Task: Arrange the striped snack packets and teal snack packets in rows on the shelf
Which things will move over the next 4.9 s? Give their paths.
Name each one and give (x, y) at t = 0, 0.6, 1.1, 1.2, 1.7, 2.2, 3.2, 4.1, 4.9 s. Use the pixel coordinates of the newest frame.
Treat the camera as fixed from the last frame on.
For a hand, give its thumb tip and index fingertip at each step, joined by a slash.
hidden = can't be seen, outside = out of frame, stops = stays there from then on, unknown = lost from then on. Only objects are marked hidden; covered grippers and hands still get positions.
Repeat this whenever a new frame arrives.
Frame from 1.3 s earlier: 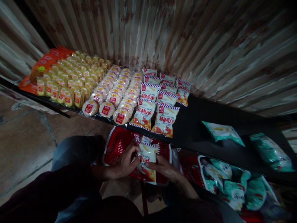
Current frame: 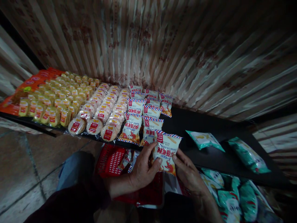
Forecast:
striped white snack packet: (166, 152) (175, 140) (181, 129) (182, 126) (182, 116) (177, 112) (169, 113) stops
left hand: (159, 159)/(157, 144) (172, 151)/(169, 135) (179, 141)/(177, 126) (180, 140)/(178, 124) (182, 129)/(180, 115) (179, 125)/(176, 112) (172, 123)/(171, 122) (174, 123)/(173, 120) (150, 149)/(159, 140)
right hand: (171, 154)/(166, 142) (182, 142)/(181, 140) (189, 133)/(189, 136) (190, 130)/(189, 134) (189, 121)/(188, 124) (184, 119)/(182, 118) (173, 120)/(175, 117) (175, 119)/(177, 116) (162, 131)/(162, 125)

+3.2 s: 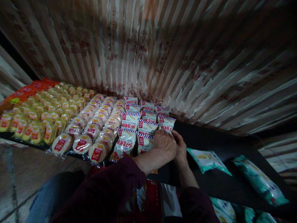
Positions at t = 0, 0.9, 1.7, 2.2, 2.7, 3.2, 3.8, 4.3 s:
left hand: (169, 140)/(168, 138) (171, 141)/(170, 136) (145, 172)/(155, 161) (140, 171)/(151, 159) (131, 177)/(140, 166) (66, 123)/(69, 114) (63, 115)/(62, 107) (51, 109)/(51, 104)
right hand: (170, 135)/(172, 131) (172, 135)/(174, 131) (158, 150)/(158, 142) (156, 151)/(158, 143) (156, 150)/(159, 141) (96, 147)/(96, 136) (67, 109)/(74, 107) (70, 103)/(78, 100)

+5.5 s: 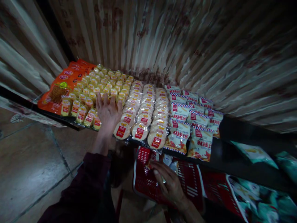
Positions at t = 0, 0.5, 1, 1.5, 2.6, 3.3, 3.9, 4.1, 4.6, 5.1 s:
left hand: (120, 103)/(116, 98) (126, 126)/(127, 113) (131, 135)/(129, 121) (135, 135)/(131, 122) (96, 123)/(91, 113) (101, 121)/(97, 110) (94, 122)/(90, 112) (89, 123)/(83, 111) (85, 115)/(74, 108) (82, 109)/(70, 105)
right hand: (157, 173)/(151, 165) (133, 131)/(135, 117) (142, 136)/(140, 120) (143, 132)/(140, 119) (120, 127)/(115, 119) (112, 121)/(109, 113) (100, 123)/(99, 115) (102, 122)/(99, 113) (100, 123)/(100, 113) (100, 122)/(97, 110)

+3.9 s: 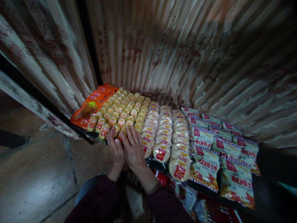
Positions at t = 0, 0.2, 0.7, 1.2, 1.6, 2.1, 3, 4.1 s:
left hand: (117, 141)/(114, 130) (113, 141)/(109, 129) (108, 132)/(99, 125) (106, 126)/(96, 121) (108, 126)/(99, 120) (109, 126)/(101, 118) (106, 123)/(97, 117) (108, 128)/(101, 120)
right hand: (122, 142)/(121, 134) (123, 141)/(121, 132) (121, 142)/(121, 132) (121, 141)/(120, 129) stops

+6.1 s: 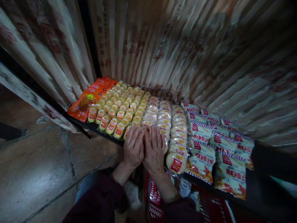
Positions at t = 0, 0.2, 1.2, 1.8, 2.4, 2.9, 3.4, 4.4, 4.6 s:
left hand: (140, 142)/(143, 129) (151, 148)/(156, 136) (163, 154)/(169, 142) (172, 157)/(173, 145) (185, 169)/(190, 156) (199, 176)/(202, 162) (213, 181)/(220, 167) (223, 181)/(228, 165) (225, 180)/(228, 166)
right hand: (144, 142)/(145, 129) (155, 147)/(156, 134) (171, 163)/(179, 151) (177, 163)/(185, 152) (207, 180)/(215, 169) (247, 180)/(262, 167) (231, 180)/(244, 169) (236, 173)/(248, 165) (238, 172)/(248, 164)

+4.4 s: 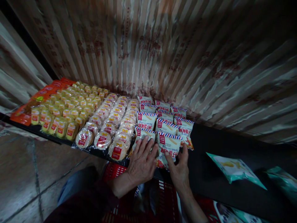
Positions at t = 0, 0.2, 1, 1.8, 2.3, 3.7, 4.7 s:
striped white snack packet: hidden hidden (155, 199) (155, 199) (155, 199) (155, 199) (146, 202)
left hand: (154, 160)/(157, 145) (155, 159)/(158, 146) (167, 160)/(165, 142) (165, 161)/(165, 145) (161, 160)/(165, 145) (159, 182)/(167, 173) (148, 201)/(149, 198)
right hand: (166, 151)/(183, 144) (166, 150)/(183, 143) (171, 149)/(184, 143) (169, 151)/(183, 142) (169, 150)/(183, 140) (177, 166)/(179, 155) (142, 191)/(137, 193)

